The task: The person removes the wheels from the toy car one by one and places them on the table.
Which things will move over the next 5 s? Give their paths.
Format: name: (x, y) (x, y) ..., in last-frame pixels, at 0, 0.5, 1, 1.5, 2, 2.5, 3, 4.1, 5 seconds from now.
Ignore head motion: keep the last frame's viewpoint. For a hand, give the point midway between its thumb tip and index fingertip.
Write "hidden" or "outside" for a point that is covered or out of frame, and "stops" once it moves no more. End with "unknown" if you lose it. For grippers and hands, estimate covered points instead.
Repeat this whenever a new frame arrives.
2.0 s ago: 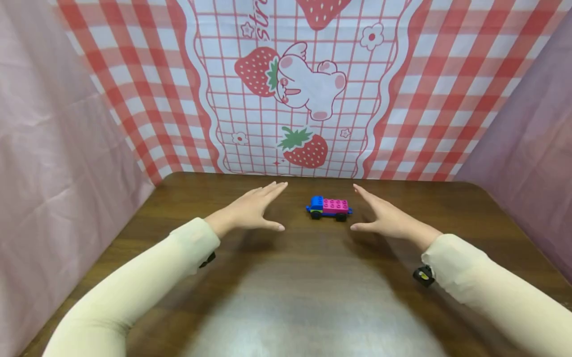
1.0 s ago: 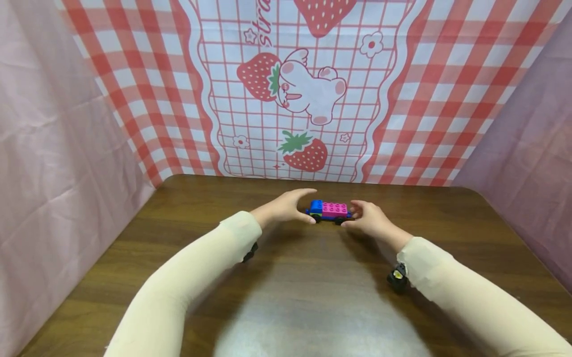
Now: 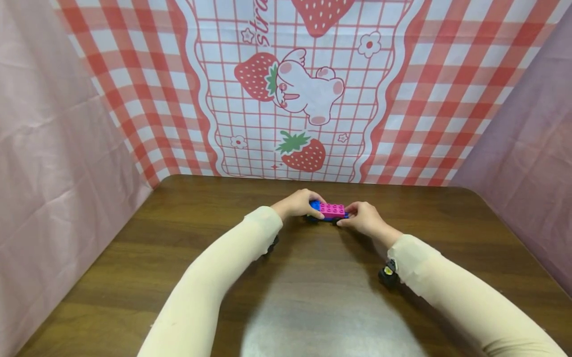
blue and pink toy car: (327, 211) (327, 209) (322, 199) (315, 192) (309, 193) (306, 195) (298, 204) (295, 207) (293, 203)
black toy wheel: (337, 222) (336, 219) (332, 209) (326, 198) (322, 193) (318, 192) (312, 200) stops
black toy wheel: (312, 219) (312, 217) (307, 208) (300, 204) (296, 210) (298, 217) (292, 226) (286, 226) (287, 222)
left hand: (330, 210) (331, 208) (328, 200) (323, 195) (317, 196) (314, 196) (309, 203) (304, 206) (301, 202)
right hand: (347, 216) (347, 214) (343, 204) (337, 193) (330, 186) (329, 191) (317, 207) (310, 212) (312, 200)

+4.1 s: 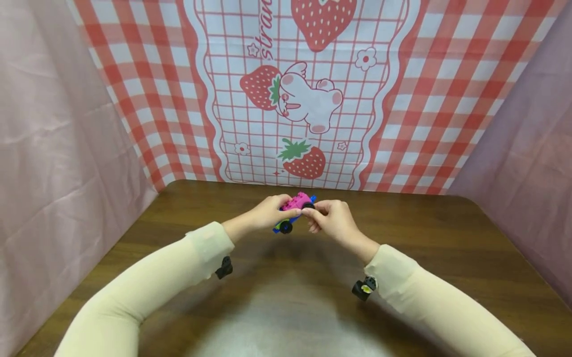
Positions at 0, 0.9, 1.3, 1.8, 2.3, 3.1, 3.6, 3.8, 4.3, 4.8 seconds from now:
blue and pink toy car: (295, 209) (293, 205) (289, 208) (287, 211) (289, 215) (288, 221) stops
black toy wheel: (307, 207) (307, 203) (309, 199) (317, 195) (335, 192) (347, 197) (351, 204) (353, 208) stops
black toy wheel: (286, 227) (286, 224) (284, 226) (281, 230) (282, 234) (281, 241) stops
left hand: (303, 209) (301, 206) (299, 209) (296, 211) (298, 215) (297, 220) stops
right hand: (309, 214) (312, 203) (314, 197) (324, 192) (341, 190) (353, 195) (356, 201) (360, 204) stops

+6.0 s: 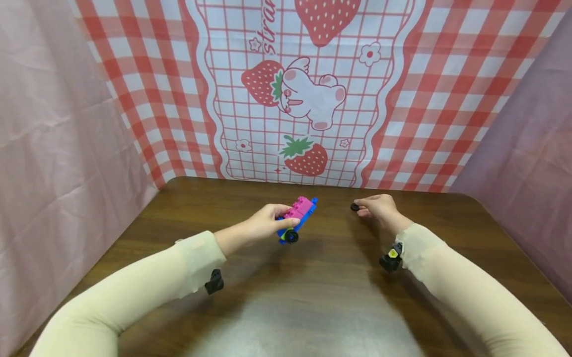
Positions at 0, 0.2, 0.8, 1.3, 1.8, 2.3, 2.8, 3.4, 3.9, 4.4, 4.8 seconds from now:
blue and pink toy car: (296, 216) (297, 216) (296, 210) (296, 206) (300, 202) (302, 199) stops
black toy wheel: (291, 236) (292, 236) (291, 230) (291, 226) (295, 221) (297, 218) (295, 218) (294, 214) (295, 216) (297, 212) (298, 212)
left hand: (304, 218) (306, 218) (304, 211) (304, 206) (308, 202) stops
right hand: (362, 201) (360, 201) (346, 204) (333, 202) (317, 208) (305, 216) (299, 221) (299, 221) (301, 224) (301, 221) (304, 211)

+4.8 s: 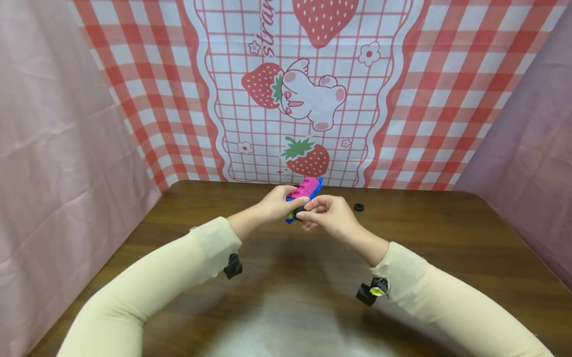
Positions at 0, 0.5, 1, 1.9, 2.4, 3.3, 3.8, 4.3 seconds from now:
blue and pink toy car: (305, 196) (301, 198) (300, 202) (297, 206) stops
black toy wheel: (300, 213) (308, 211) (319, 205) (341, 196) (357, 191) (371, 198) (374, 206) (372, 208)
left hand: (311, 199) (309, 198) (308, 202) (305, 206) stops
right hand: (307, 212) (315, 206) (324, 202) (347, 193) (363, 188) (378, 197) (379, 204) (379, 204)

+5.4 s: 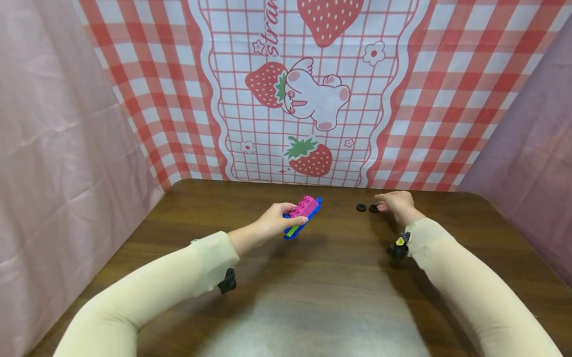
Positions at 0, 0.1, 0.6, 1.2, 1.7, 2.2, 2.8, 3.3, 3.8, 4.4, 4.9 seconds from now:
blue and pink toy car: (302, 215) (304, 216) (307, 216) (313, 214) (312, 214) (310, 210) (314, 196) (309, 200) (303, 205) stops
black toy wheel: hidden hidden hidden hidden hidden hidden hidden hidden (303, 189) (312, 192) (315, 196)
left hand: (310, 215) (312, 216) (316, 216) (320, 215) (319, 215) (315, 210) (312, 199) (311, 198) (310, 198) (311, 204) (311, 204)
right hand: (382, 197) (380, 196) (365, 195) (340, 197) (326, 202) (329, 198) (335, 189) (329, 200) (319, 211) (316, 215) (323, 204)

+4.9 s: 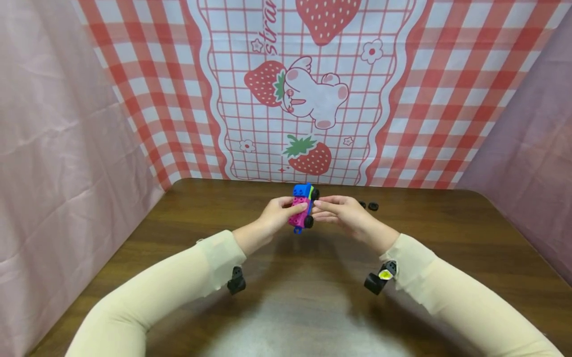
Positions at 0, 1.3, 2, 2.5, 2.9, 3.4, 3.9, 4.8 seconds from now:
black toy wheel: (315, 194) (313, 202) (316, 204) (311, 202) (311, 199) (313, 198) (318, 195) (353, 189)
right hand: (322, 202) (316, 206) (318, 211) (313, 209) (315, 204) (319, 195) (325, 192) (360, 185)

